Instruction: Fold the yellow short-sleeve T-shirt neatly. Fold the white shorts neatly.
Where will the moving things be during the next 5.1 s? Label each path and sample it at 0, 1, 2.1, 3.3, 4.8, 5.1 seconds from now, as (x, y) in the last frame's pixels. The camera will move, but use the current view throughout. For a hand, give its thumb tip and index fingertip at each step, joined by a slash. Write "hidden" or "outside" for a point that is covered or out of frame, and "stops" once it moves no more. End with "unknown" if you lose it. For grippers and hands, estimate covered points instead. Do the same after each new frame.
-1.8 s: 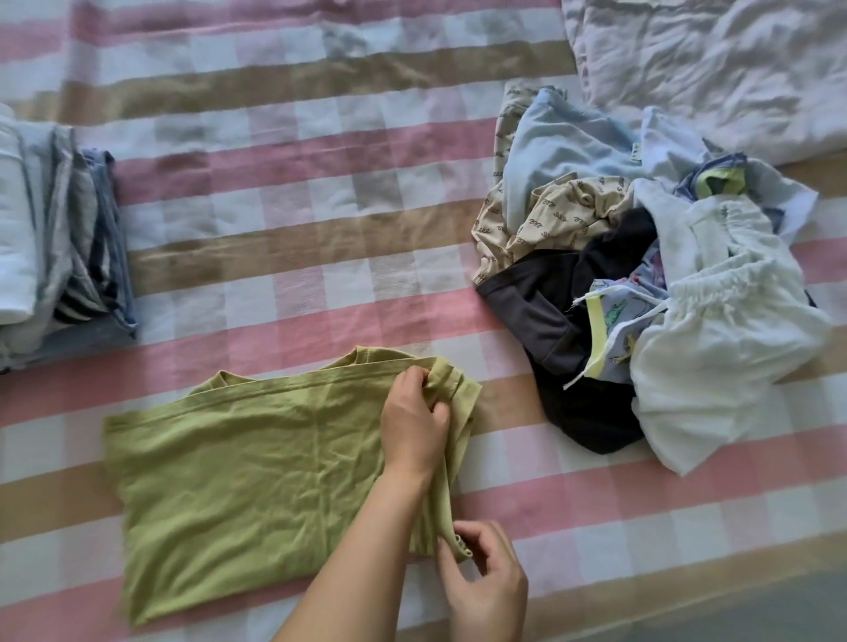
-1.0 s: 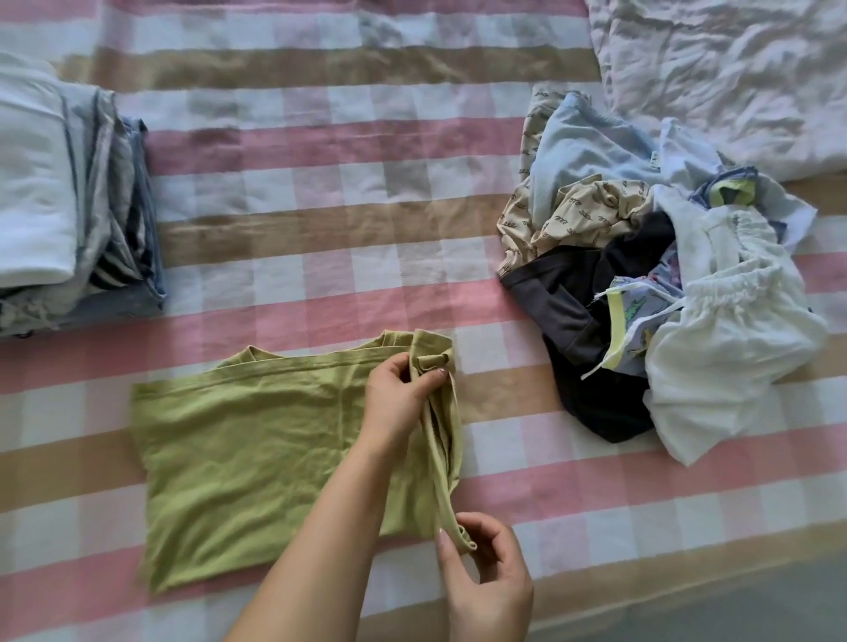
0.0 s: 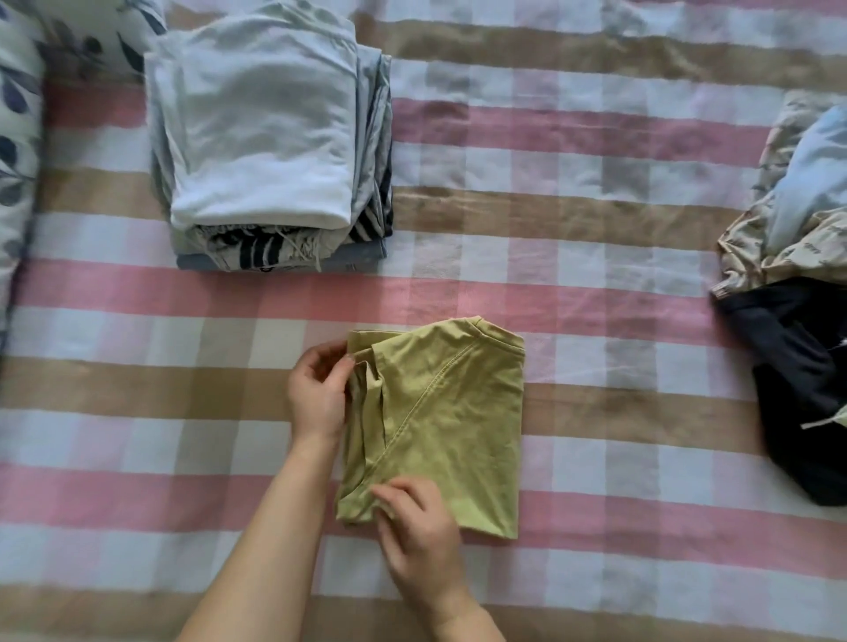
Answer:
yellow-green T-shirt: (439, 424) (521, 231) (516, 199) (515, 176) stops
left hand: (350, 358)/(352, 348) (481, 212)/(475, 193) (462, 238)/(443, 234) outside unknown
right hand: (379, 505)/(374, 487) (591, 211)/(585, 210) (595, 235)/(595, 241) outside unknown

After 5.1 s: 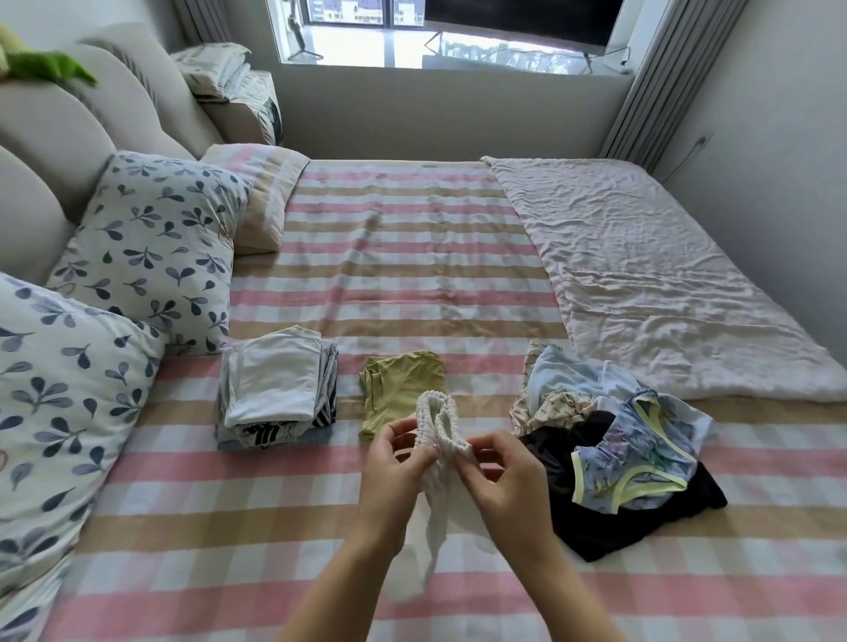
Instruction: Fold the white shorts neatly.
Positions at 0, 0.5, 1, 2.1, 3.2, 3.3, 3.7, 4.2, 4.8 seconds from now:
white shorts: (437, 490) (440, 484) (421, 474) (403, 454) (411, 524) (410, 527) (411, 513) (410, 477) (410, 484)
left hand: (438, 443)/(423, 421) (431, 452)/(422, 435) (400, 433)/(402, 409) (390, 504)/(391, 485) (394, 604)/(414, 593) (390, 621)/(410, 607) (396, 576)/(394, 584) (383, 440)/(380, 455) (377, 462)/(361, 467)
right hand: (453, 451)/(459, 454) (423, 466)/(443, 430) (450, 435)/(445, 418) (430, 498)/(424, 476) (429, 583)/(432, 575) outside/(431, 607) (448, 578)/(444, 574) (433, 436)/(437, 447) (438, 454)/(448, 461)

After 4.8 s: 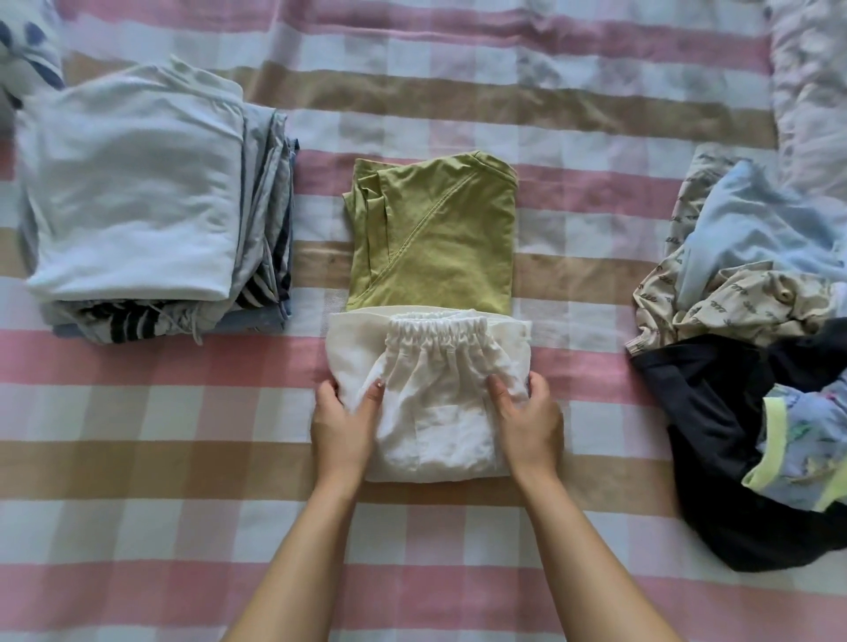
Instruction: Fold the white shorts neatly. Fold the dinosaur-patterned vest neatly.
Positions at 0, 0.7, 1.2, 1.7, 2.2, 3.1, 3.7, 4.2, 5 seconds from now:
white shorts: (433, 397) (436, 246) stops
dinosaur-patterned vest: (805, 447) (805, 447) (805, 447) (805, 447) outside (534, 529) (481, 461) (463, 483) outside
left hand: (375, 379)/(346, 380) (379, 213)/(364, 229) (518, 293)/(516, 268) (821, 428)/(839, 420) (829, 416)/(835, 412) outside (506, 593)/(480, 612) (530, 477)/(549, 464) unknown
right hand: (492, 372)/(507, 380) (512, 219)/(514, 231) (615, 287)/(617, 275) outside (814, 475)/(823, 488) outside (529, 588)/(548, 563) (542, 607)/(543, 587) unknown

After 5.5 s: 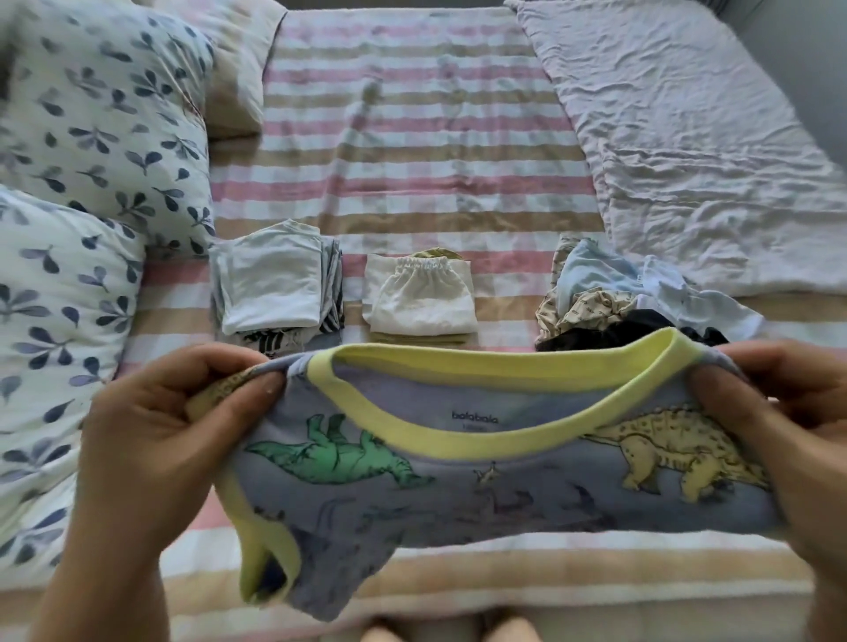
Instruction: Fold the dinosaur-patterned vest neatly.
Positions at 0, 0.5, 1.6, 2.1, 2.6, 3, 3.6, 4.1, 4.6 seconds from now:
dinosaur-patterned vest: (476, 470) (441, 462) (440, 423) (441, 448) (439, 449) (437, 453) (439, 457) (439, 452) (436, 415)
left hand: (268, 378)/(277, 366) (356, 402)/(347, 403) (387, 333)/(378, 341) (370, 402)/(366, 401) (346, 426)/(344, 425) (350, 486)/(346, 487) (339, 554)/(338, 557) (369, 583)/(368, 562) (349, 454)/(351, 446)
right hand: (722, 374)/(672, 360) (511, 378)/(511, 385) (480, 330)/(485, 336) (518, 409)/(526, 401) (534, 426)/(532, 431) (542, 501)/(543, 504) (550, 552)/(555, 570) (540, 590)/(532, 560) (540, 449)/(535, 443)

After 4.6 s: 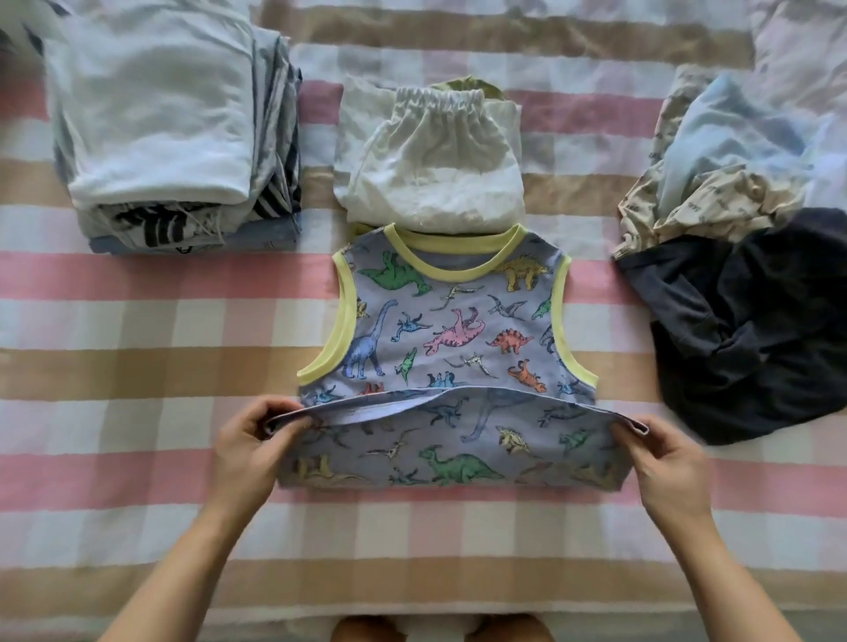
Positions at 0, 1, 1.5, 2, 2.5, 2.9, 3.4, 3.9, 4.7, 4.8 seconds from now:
dinosaur-patterned vest: (450, 371) (449, 319) (449, 323) (445, 370) (439, 371) (440, 365) (426, 358) (371, 360) (373, 365) (374, 357)
left hand: (306, 421)/(306, 415) (304, 270)/(306, 278) (307, 377)/(294, 369) (309, 431)/(284, 416) (570, 325)/(552, 312) (566, 318)/(543, 299) (523, 297)/(519, 277) (322, 310)/(323, 295) (342, 351)/(328, 347) (347, 345)/(339, 335)
right hand: (610, 428)/(607, 423) (587, 320)/(598, 313) (580, 384)/(591, 378) (577, 426)/(596, 417) (578, 422)/(589, 415) (570, 433)/(585, 423) (520, 449)/(547, 434) (300, 440)/(291, 437) (416, 339)/(419, 346) (424, 326)/(418, 340)

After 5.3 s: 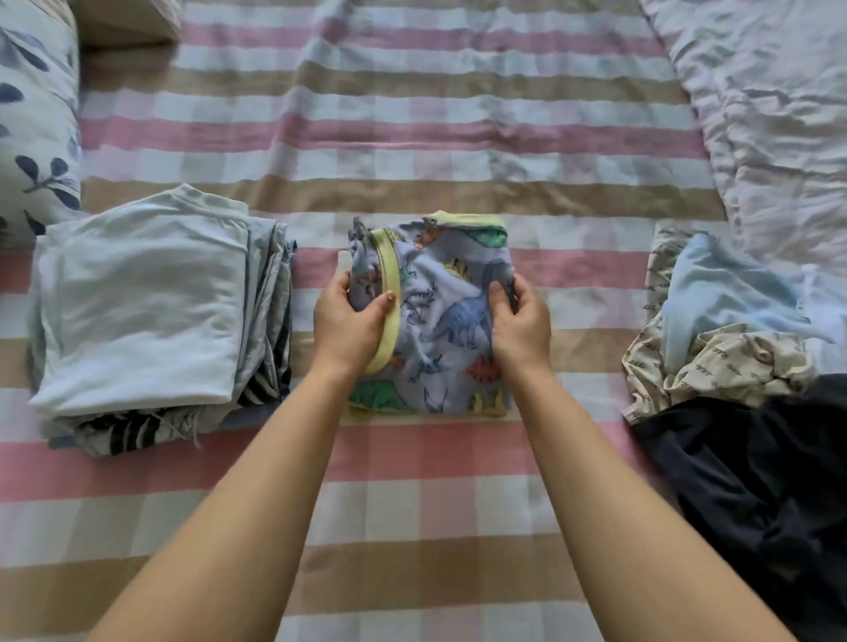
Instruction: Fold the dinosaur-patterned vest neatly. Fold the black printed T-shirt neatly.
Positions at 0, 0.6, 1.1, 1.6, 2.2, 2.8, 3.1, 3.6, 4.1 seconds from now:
black T-shirt: (761, 496) (761, 496) (761, 496) (737, 467) (683, 512) (556, 532) (562, 531) stops
left hand: (393, 290)/(380, 277) (388, 376)/(354, 344) (683, 469)/(686, 450) (719, 501)/(695, 485) outside/(594, 592) (357, 605)/(346, 563) (388, 543)/(372, 495) (341, 594)/(372, 540) (355, 566)/(373, 550)
right hand: (492, 279)/(483, 280) (499, 379)/(509, 365) (765, 490)/(757, 473) (777, 516)/(800, 526) (730, 641)/outside (457, 612)/(468, 599) (473, 552)/(485, 524) outside (477, 609)/(479, 611)

